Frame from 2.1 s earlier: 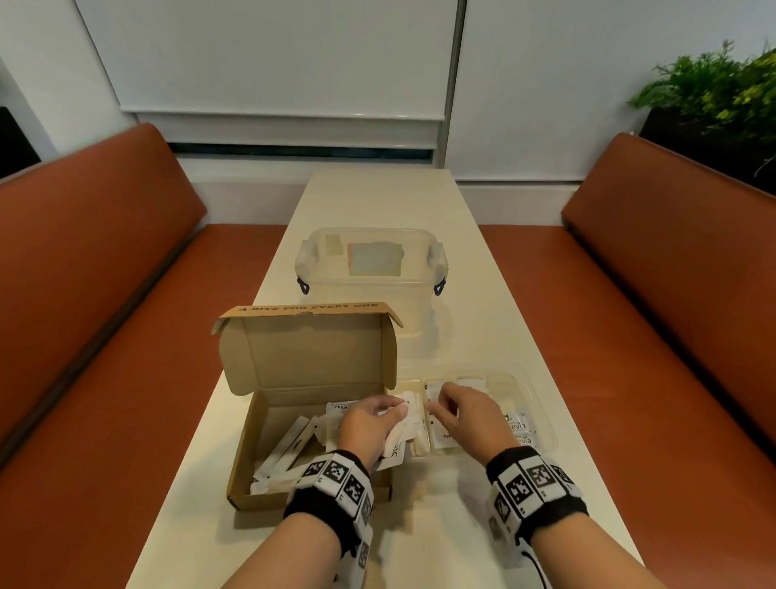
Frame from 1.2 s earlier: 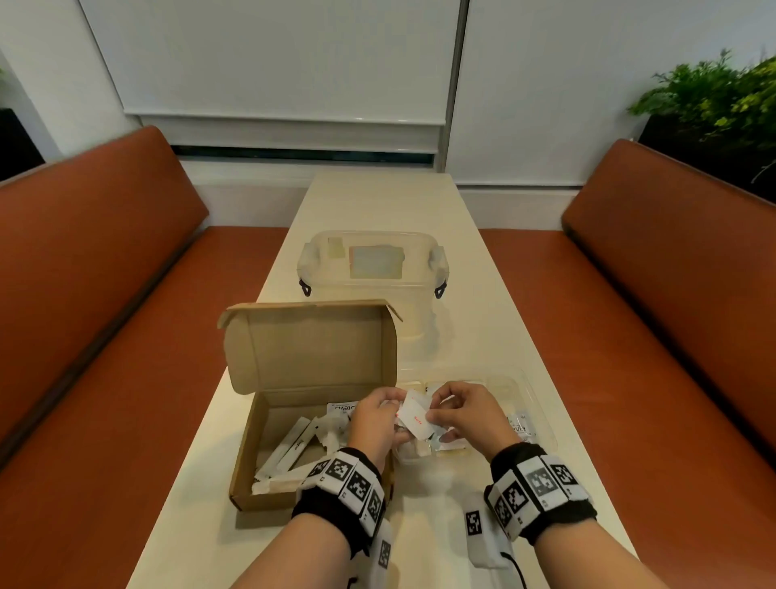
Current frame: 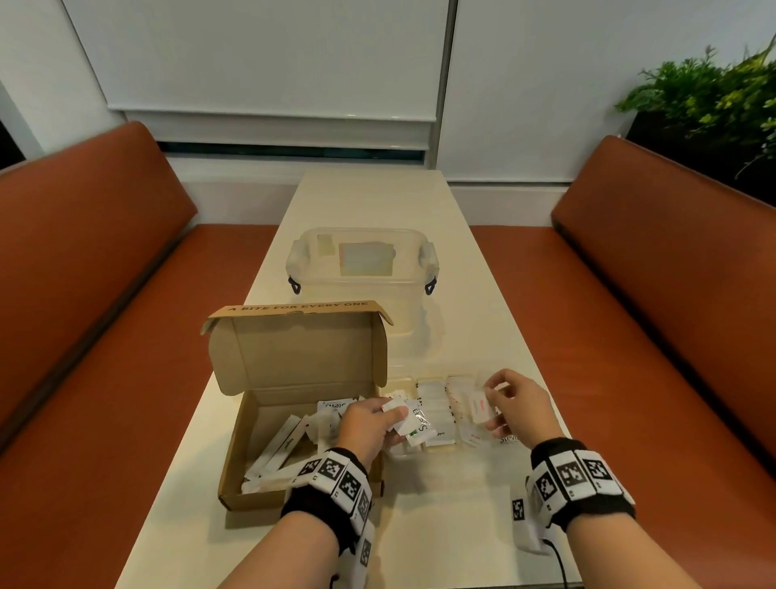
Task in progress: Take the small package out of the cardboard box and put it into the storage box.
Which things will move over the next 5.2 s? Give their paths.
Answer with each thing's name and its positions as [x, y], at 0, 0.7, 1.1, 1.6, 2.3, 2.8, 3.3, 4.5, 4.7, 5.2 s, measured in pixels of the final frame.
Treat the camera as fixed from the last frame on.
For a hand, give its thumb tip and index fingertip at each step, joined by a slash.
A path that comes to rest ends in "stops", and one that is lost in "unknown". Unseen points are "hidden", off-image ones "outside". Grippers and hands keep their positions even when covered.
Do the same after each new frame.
bunch of small white sachets: [410, 420] [410, 420] [408, 422] [408, 421] [406, 416] [394, 414] [396, 413] [397, 413] [403, 414] [394, 417]
white and green Stevia sachet: [418, 426] [418, 427] [417, 429] [417, 429] [421, 426] [490, 380] [505, 387] [498, 403] stops
left hand: [404, 409]/[403, 404] [403, 410]/[403, 402] [403, 411]/[400, 403] [403, 411]/[403, 404] [405, 402]/[406, 398] [393, 404]/[397, 402] [395, 405]/[399, 402] [396, 407]/[395, 400] [405, 405]/[398, 396] [398, 392]/[404, 401]
right hand: [493, 391]/[487, 393] [486, 419]/[475, 424] [481, 421]/[472, 414] [478, 423]/[466, 403] [419, 403]/[419, 393] [495, 384]/[498, 360] [513, 388]/[515, 386] [492, 383]/[506, 375] [439, 387]/[444, 399] [421, 406]/[429, 409]

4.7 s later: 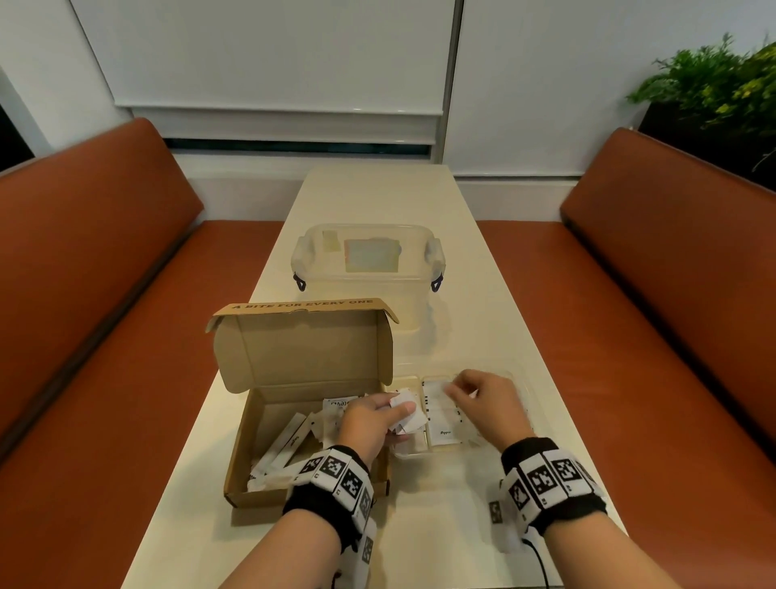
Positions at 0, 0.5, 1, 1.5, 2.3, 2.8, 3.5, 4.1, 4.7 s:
small white sachet: [409, 410] [421, 401] [467, 410] [479, 426] hidden hidden hidden hidden hidden
left hand: [410, 403]/[403, 395] [404, 390]/[410, 400] [402, 409]/[407, 403] [403, 410]/[410, 405] [404, 407]/[410, 402] [405, 408]/[412, 404] [406, 408]/[413, 405] [408, 410]/[413, 403] [419, 400]/[425, 386]
right hand: [445, 385]/[450, 397] [427, 404]/[436, 408] [458, 404]/[460, 408] [491, 429]/[494, 432] [484, 439]/[470, 392] [488, 438]/[469, 404] [492, 421]/[480, 419] [480, 433]/[477, 405] [449, 402]/[453, 385]

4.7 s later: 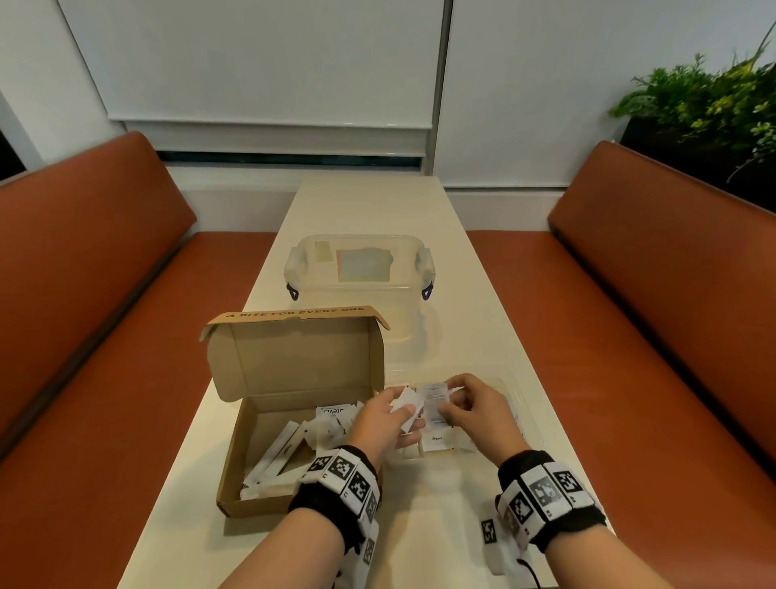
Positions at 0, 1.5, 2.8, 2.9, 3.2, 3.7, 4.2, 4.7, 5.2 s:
bunch of small white sachets: [407, 406] [400, 423] [405, 420] [412, 420] [420, 413] [432, 427] stops
white and green Stevia sachet: [436, 403] [489, 404] hidden hidden hidden hidden [492, 399] stops
left hand: [410, 406]/[416, 392] [402, 424]/[411, 416] [407, 421]/[407, 414] [418, 420]/[416, 416] [418, 425]/[421, 413] [421, 423]/[420, 423] [421, 414]/[419, 418] [427, 422]/[421, 421] [417, 420]/[421, 414]
right hand: [440, 407]/[443, 391] [509, 405]/[499, 410] [483, 378]/[481, 384] [461, 381]/[458, 387] [431, 413]/[429, 407] [444, 421]/[446, 424] [449, 419]/[446, 427] [445, 426]/[445, 430] [450, 425]/[447, 421]

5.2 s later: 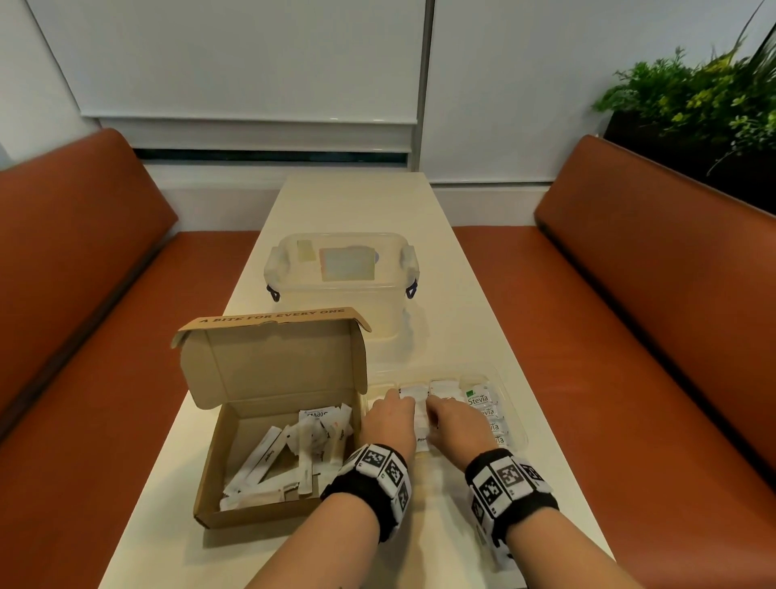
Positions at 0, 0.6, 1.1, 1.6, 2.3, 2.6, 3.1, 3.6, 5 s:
bunch of white sachets and stick packets: hidden hidden hidden hidden [306, 417] [308, 407] [317, 417] [338, 413] [373, 423]
white pepper sachet: hidden hidden hidden hidden hidden hidden [329, 379] [374, 392] [417, 426]
long white stick packet: hidden hidden hidden [248, 402] [261, 405] [277, 402] [304, 396] [328, 389] [364, 398]
left hand: [402, 421]/[406, 414] [307, 421]/[302, 426] [313, 453]/[300, 448] [255, 417]/[259, 419] [268, 422]/[279, 424] [289, 372]/[319, 392] [324, 401]/[333, 401] [342, 394]/[353, 405] [381, 414]/[378, 411]
right hand: [436, 425]/[432, 421] [353, 425]/[368, 434] [333, 428]/[339, 434] [308, 452]/[291, 416] [305, 426]/[308, 404] [293, 405]/[299, 391] [329, 378]/[322, 381] [368, 395]/[378, 384] [424, 427]/[421, 427]

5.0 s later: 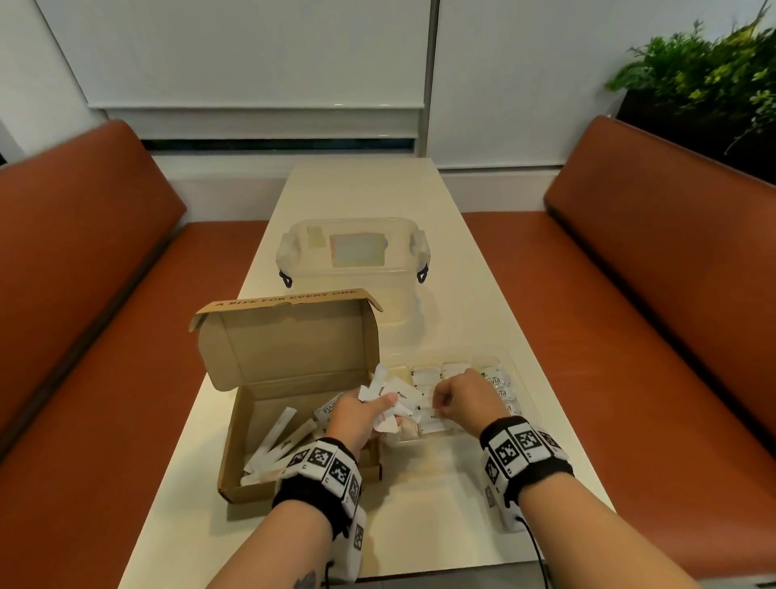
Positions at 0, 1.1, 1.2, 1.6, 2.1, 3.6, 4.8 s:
bunch of white sachets and stick packets: [388, 404] [386, 406] [387, 406] [385, 407] [381, 412] [381, 407] [359, 422]
white pepper sachet: [404, 395] [402, 396] [404, 397] [405, 396] [434, 403] hidden hidden
white stick packet: hidden hidden hidden hidden [402, 417] [403, 410] [403, 398]
long white stick packet: [378, 380] [378, 383] [378, 383] [380, 383] [375, 385] [375, 379] [348, 386]
left hand: [395, 395]/[392, 393] [396, 399]/[390, 398] [397, 400]/[392, 398] [400, 399]/[393, 397] [395, 403]/[394, 403] [397, 396]/[393, 392] [374, 404]/[369, 395]
right hand: [438, 408]/[435, 408] [430, 418]/[436, 403] [422, 400]/[431, 395] [410, 397]/[416, 397] [438, 406]/[435, 406] [399, 419]/[405, 405] [410, 386]/[407, 387]

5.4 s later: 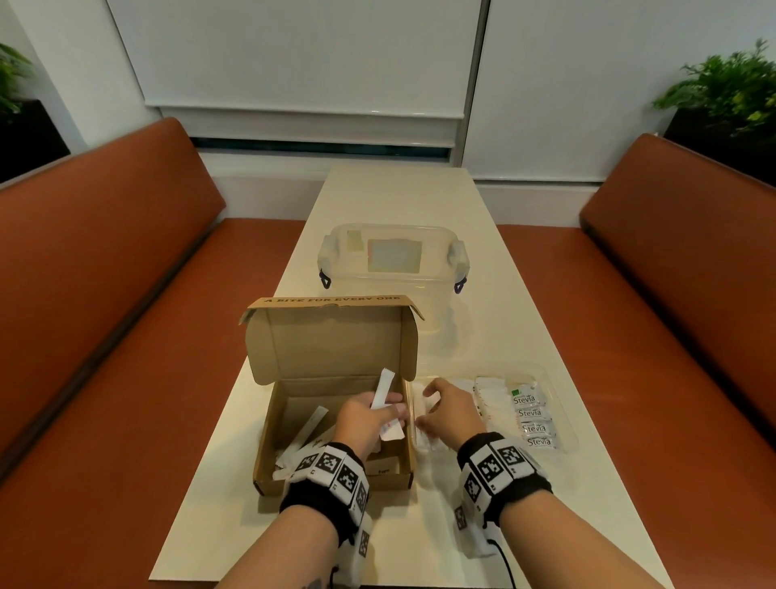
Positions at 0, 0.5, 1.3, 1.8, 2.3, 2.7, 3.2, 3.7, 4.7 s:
bunch of white sachets and stick packets: [390, 426] [391, 429] [391, 429] [409, 437] [404, 426] [406, 425] [391, 414] [419, 417] [492, 436]
long white stick packet: [383, 389] [384, 390] [386, 389] [427, 391] [447, 388] [440, 398] [427, 416] hidden hidden
left hand: [407, 410]/[403, 400] [404, 411]/[402, 401] [407, 410]/[404, 400] [432, 431]/[428, 418] [415, 394]/[418, 401] [421, 400]/[424, 399] [385, 404]/[401, 391] [422, 411]/[422, 378] [477, 456]/[477, 444]
right hand: [417, 421]/[424, 397] [422, 412]/[418, 412] [420, 401]/[422, 391] [437, 377]/[443, 383] [447, 386]/[450, 388] [438, 413]/[445, 397] [438, 419]/[436, 417] [423, 408]/[435, 397] [511, 417]/[497, 420]

